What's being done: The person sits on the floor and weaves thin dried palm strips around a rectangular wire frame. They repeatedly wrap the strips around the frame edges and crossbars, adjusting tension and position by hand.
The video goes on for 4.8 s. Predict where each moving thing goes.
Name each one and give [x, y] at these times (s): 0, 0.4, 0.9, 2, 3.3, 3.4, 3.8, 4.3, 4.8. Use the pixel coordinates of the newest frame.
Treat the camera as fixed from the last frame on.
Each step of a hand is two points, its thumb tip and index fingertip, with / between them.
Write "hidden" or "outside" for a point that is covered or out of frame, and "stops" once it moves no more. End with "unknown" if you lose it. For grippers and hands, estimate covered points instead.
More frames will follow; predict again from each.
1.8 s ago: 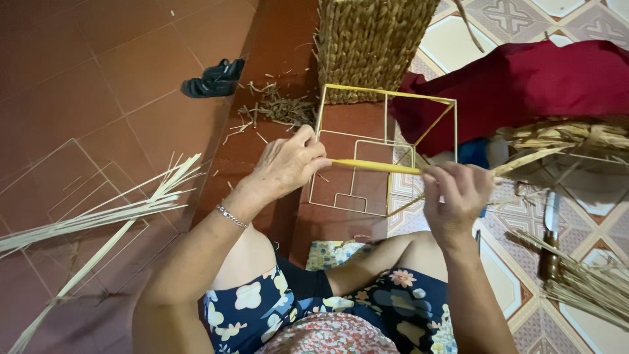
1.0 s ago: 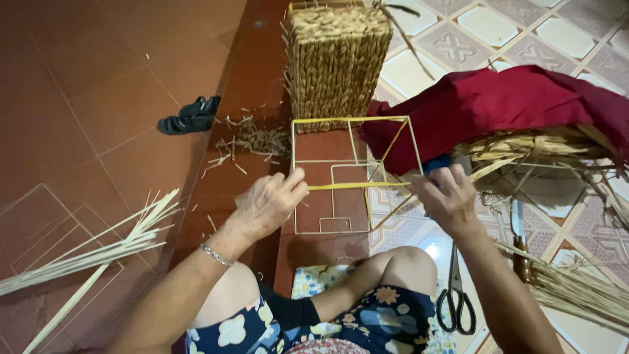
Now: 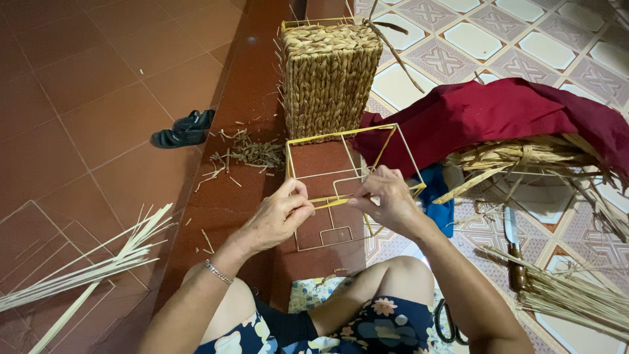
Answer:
rectangular wire frame with yellow taped edges: [348, 184] [347, 183] [352, 178] [344, 174] [364, 162] [335, 167] [321, 209] [324, 220] [333, 213]
roll of yellow tape: hidden hidden hidden [281, 215] [307, 197] [316, 194] [359, 224] [343, 247] [284, 257]
left hand: [310, 210]/[309, 212] [311, 213]/[306, 213] [317, 205]/[312, 206] [277, 221]/[281, 206] [283, 213]/[292, 218] [290, 211]/[300, 207] [341, 221]/[352, 223] [340, 240]/[339, 247] [272, 256]/[272, 261]
right hand: [350, 204]/[359, 199] [350, 205]/[366, 198] [356, 201]/[368, 190] [315, 206]/[320, 203] [357, 153]/[354, 157] [381, 150]/[379, 156] [407, 209]/[409, 211] [412, 229]/[409, 231] [416, 223]/[417, 218]

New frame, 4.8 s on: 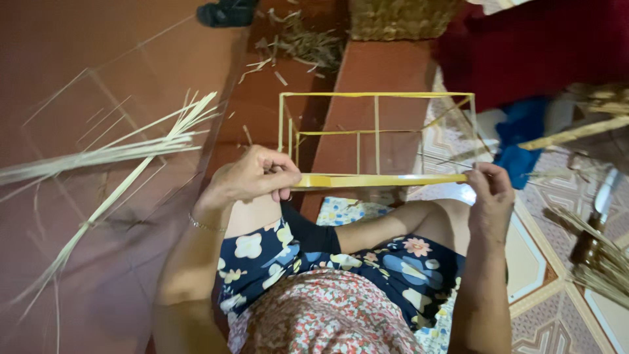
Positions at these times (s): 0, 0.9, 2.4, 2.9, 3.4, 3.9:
rectangular wire frame with yellow taped edges: [375, 143] [382, 139] [399, 131] stops
roll of yellow tape: [307, 182] hidden [262, 156] hidden hidden hidden
left hand: [294, 178]/[294, 183] [287, 172]/[262, 168] [317, 164]/[312, 162] [320, 161]/[314, 161] [319, 159]/[314, 159] [322, 158]/[320, 157]
right hand: [475, 174]/[478, 169] [484, 169]/[483, 170] [488, 158]/[492, 161] [405, 158]/[407, 158] [409, 166]/[412, 154] [392, 156]/[388, 157]

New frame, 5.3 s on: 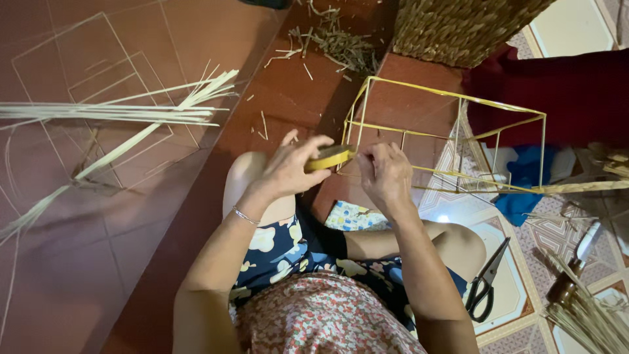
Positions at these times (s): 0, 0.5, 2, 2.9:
rectangular wire frame with yellow taped edges: [442, 143] [437, 137] [457, 130] [463, 125]
roll of yellow tape: [329, 159] [327, 162] [400, 123] hidden
left hand: [326, 173]/[329, 140] [332, 158]/[329, 152] [410, 98]/[397, 108] [387, 110]/[384, 91]
right hand: [359, 155]/[366, 154] [348, 151]/[363, 147] [523, 182]/[517, 183] [527, 178]/[523, 178]

